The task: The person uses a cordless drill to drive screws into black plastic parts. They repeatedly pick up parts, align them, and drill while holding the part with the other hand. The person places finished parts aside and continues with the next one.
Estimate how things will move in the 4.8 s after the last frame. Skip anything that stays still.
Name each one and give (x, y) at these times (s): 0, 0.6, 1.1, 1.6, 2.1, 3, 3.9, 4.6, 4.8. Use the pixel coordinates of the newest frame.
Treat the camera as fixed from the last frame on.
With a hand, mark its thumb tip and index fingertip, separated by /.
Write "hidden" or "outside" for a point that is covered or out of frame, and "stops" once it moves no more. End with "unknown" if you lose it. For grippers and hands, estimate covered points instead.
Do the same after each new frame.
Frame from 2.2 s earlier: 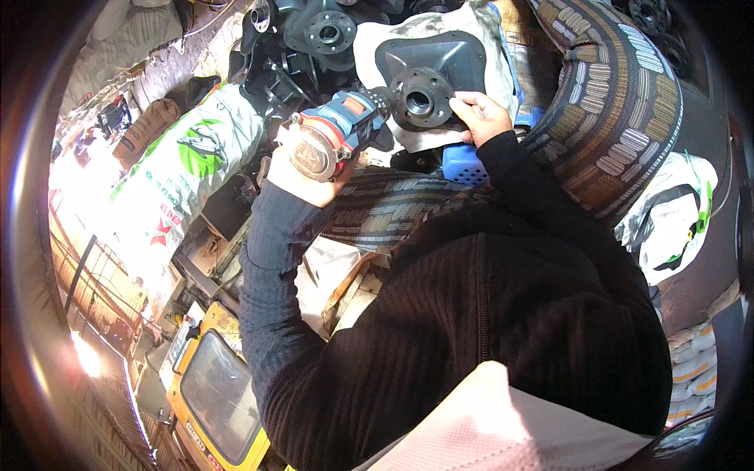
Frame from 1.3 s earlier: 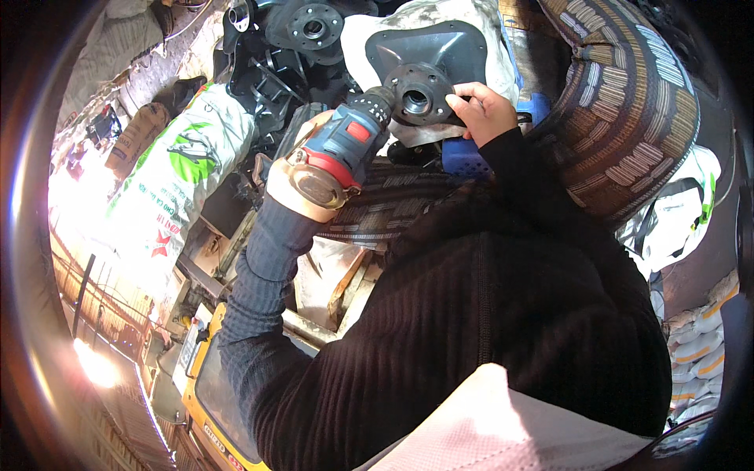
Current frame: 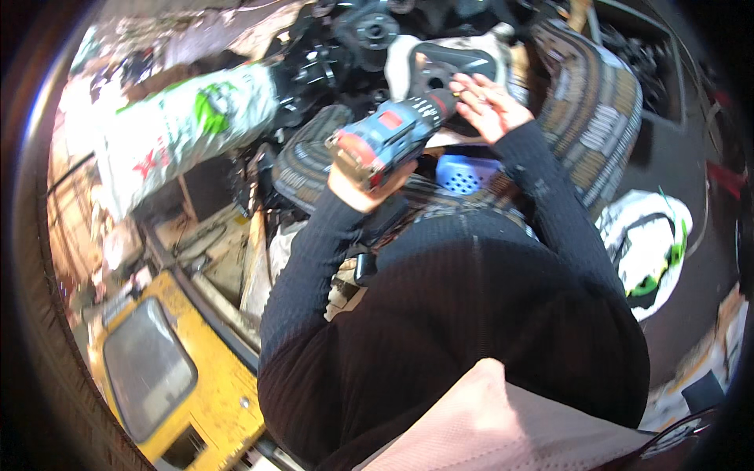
blue and red cordless drill: (386, 135) (396, 147) (420, 158) (394, 102) (397, 102) (393, 84) (405, 219) (396, 227) (396, 227)
black plastic housing with round flange: (448, 71) (448, 71) (448, 71) (452, 72) (453, 70) (451, 73) (450, 84) (246, 140) (265, 162)
left hand: (410, 170)/(405, 139) (412, 173)/(409, 132) (422, 175)/(418, 128) (400, 131)/(402, 102) (395, 116)/(403, 100) (409, 127)/(391, 116) (398, 243)/(392, 195) (246, 165)/(252, 161) (264, 158)/(265, 165)
right hand: (488, 90)/(474, 77) (479, 92)/(476, 83) (474, 92)/(469, 87) (459, 101)/(462, 99) (453, 108)/(454, 103) (451, 101)/(455, 93) (468, 84)/(467, 84) (367, 139)/(347, 111) (306, 311)/(295, 288)

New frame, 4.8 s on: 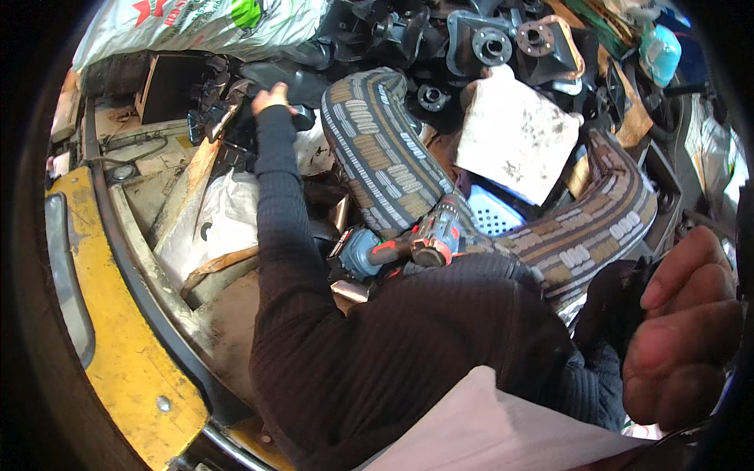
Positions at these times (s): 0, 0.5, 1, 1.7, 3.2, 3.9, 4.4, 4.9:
blue and red cordless drill: (434, 235) (434, 235) (434, 235) (434, 235) (434, 235) (425, 222) (437, 158) (501, 174)
black square plastic housing: hidden hidden (328, 196) (266, 112) (527, 131) stops
round black flange with holes: hidden hidden hidden hidden (676, 195) (530, 132) (539, 132) (539, 132)
left hand: (284, 81)/(276, 89) (335, 105)/(321, 101) (342, 178)/(335, 168) (270, 138)/(263, 129) (472, 116)/(476, 97) (413, 250)/(409, 202) (441, 204)/(428, 169) (491, 218)/(498, 179)
right hand: (629, 323)/(631, 299) (646, 192)/(648, 173) (673, 190)/(672, 168) (638, 238)/(640, 234) (670, 201)/(676, 197) (537, 128)/(538, 129) (550, 135)/(547, 130) (557, 177)/(597, 139)

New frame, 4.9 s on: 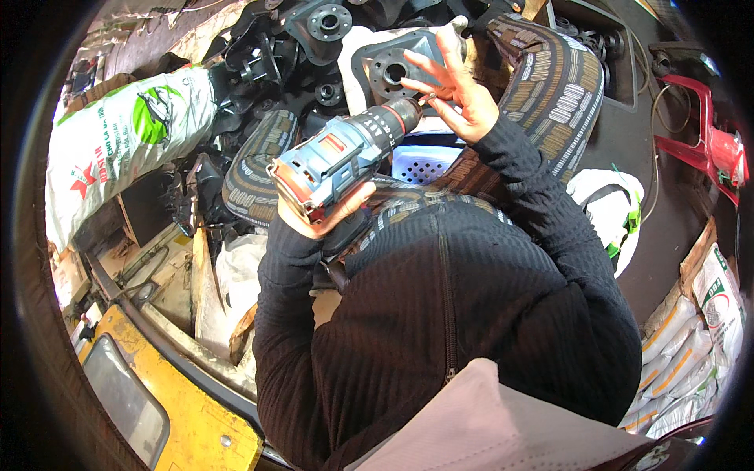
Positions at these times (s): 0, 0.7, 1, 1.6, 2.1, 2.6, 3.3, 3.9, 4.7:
blue and red cordless drill: (336, 157) (324, 170) (310, 170) (295, 112) (302, 89) (312, 67) (315, 71) (319, 86) (321, 212)
round black flange with holes: (395, 73) (395, 73) (395, 73) (394, 78) (383, 79) (378, 77) (384, 83) (385, 91) (397, 76)
left hand: (366, 194)/(348, 157) (350, 200)/(336, 152) (337, 210)/(312, 163) (329, 139)/(308, 117) (328, 117)/(313, 78) (338, 94)/(321, 72) (329, 107)/(320, 69) (317, 111)/(320, 87) (311, 247)/(296, 208)
right hand: (437, 102)/(439, 36) (435, 118)/(389, 66) (431, 129)/(373, 77) (412, 73)/(423, 70) (402, 70)/(402, 69) (397, 67)/(400, 69) (401, 77)/(410, 77) (403, 84)/(410, 84) (525, 154)/(527, 137)

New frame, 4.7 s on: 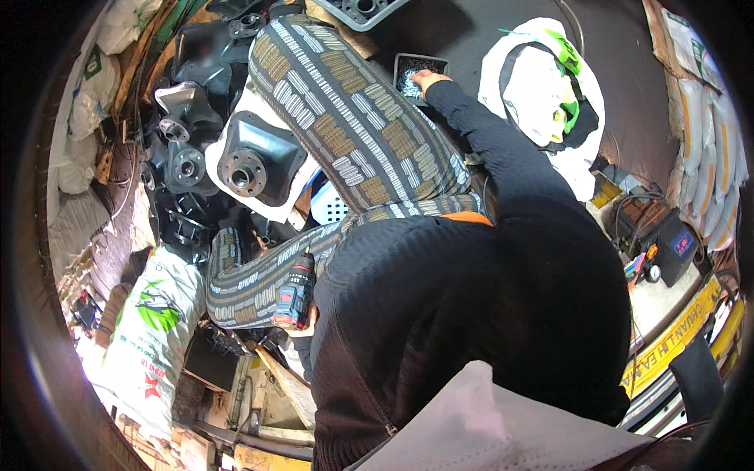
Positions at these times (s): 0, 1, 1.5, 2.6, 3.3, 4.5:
blue and red cordless drill: (295, 294) (294, 288) (293, 284) (272, 283) (271, 282) (245, 267)
handful of small screws: hidden hidden (434, 74) (287, 214) (295, 190) hidden
left hand: (313, 318)/(280, 302) (317, 303)/(284, 290) (317, 290)/(284, 278) (296, 286)/(263, 274) (293, 281)/(267, 269) (271, 274)/(239, 261)
right hand: (422, 93)/(412, 77) (415, 75)/(411, 69) (434, 58)/(427, 61) (269, 211)/(262, 209) (274, 178)/(273, 185) (267, 134)/(277, 133)

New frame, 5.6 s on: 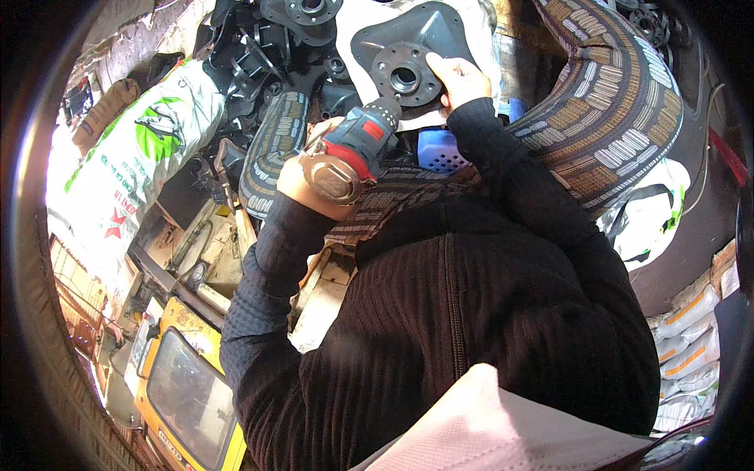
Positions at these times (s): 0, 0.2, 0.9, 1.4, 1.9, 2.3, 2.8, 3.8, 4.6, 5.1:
blue and red cordless drill: (351, 147) (346, 137) (381, 189) (350, 174) (356, 176) (380, 188) (366, 145) (360, 149) (346, 177) (340, 179)
handful of small screws: hidden hidden (469, 87) (451, 112) (450, 108) (441, 117) hidden hidden hidden hidden
left hand: (358, 172)/(349, 136) (359, 165)/(338, 126) (406, 215)/(399, 181) (386, 196)/(367, 159) (382, 192)/(357, 156) (386, 193)/(374, 154) (384, 168)/(373, 126) (387, 172)/(377, 131) (377, 204)/(360, 174) (376, 211)/(353, 177)
right hand: (429, 60)/(433, 70) (429, 57)/(433, 67) (448, 81)/(442, 51) (440, 90)/(420, 79) (444, 82)/(427, 77) (436, 91)/(412, 92) (459, 74)/(448, 70) (448, 65)/(444, 62) (450, 75)/(435, 70) (451, 93)/(426, 88)

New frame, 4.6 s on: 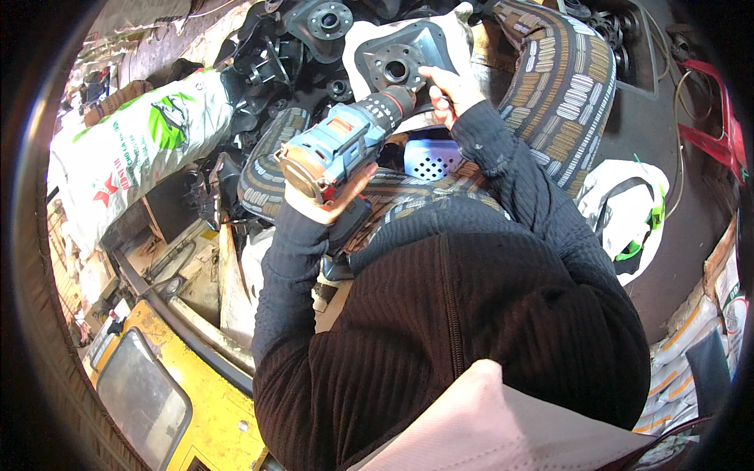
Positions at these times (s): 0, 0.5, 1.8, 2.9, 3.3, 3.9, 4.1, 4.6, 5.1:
blue and red cordless drill: (338, 144) (334, 135) (326, 105) (349, 83) (349, 60) (356, 136) (377, 223) (368, 224) (368, 224)
black square plastic housing: (404, 65) (404, 65) (405, 69) (406, 69) (404, 70) (407, 61) (398, 61) (202, 151) hidden
round black flange with holes: (397, 69) (397, 69) (396, 75) (393, 88) (393, 79) (399, 70) (407, 67) (182, 131) hidden
left hand: (363, 175)/(351, 141) (362, 170)/(345, 137) (341, 131)/(333, 91) (355, 101)/(364, 76) (355, 93)/(353, 61) (365, 169)/(360, 127) (370, 238)/(364, 190) (207, 174)/(218, 176) (273, 107)/(280, 101)
right hand: (432, 73)/(421, 74) (433, 83)/(412, 80) (433, 76)/(429, 77) (412, 93)/(414, 91) (412, 83)/(415, 82) (420, 78)/(424, 71) (436, 65)/(430, 60) (345, 63)/(334, 54) (496, 76)/(466, 49)

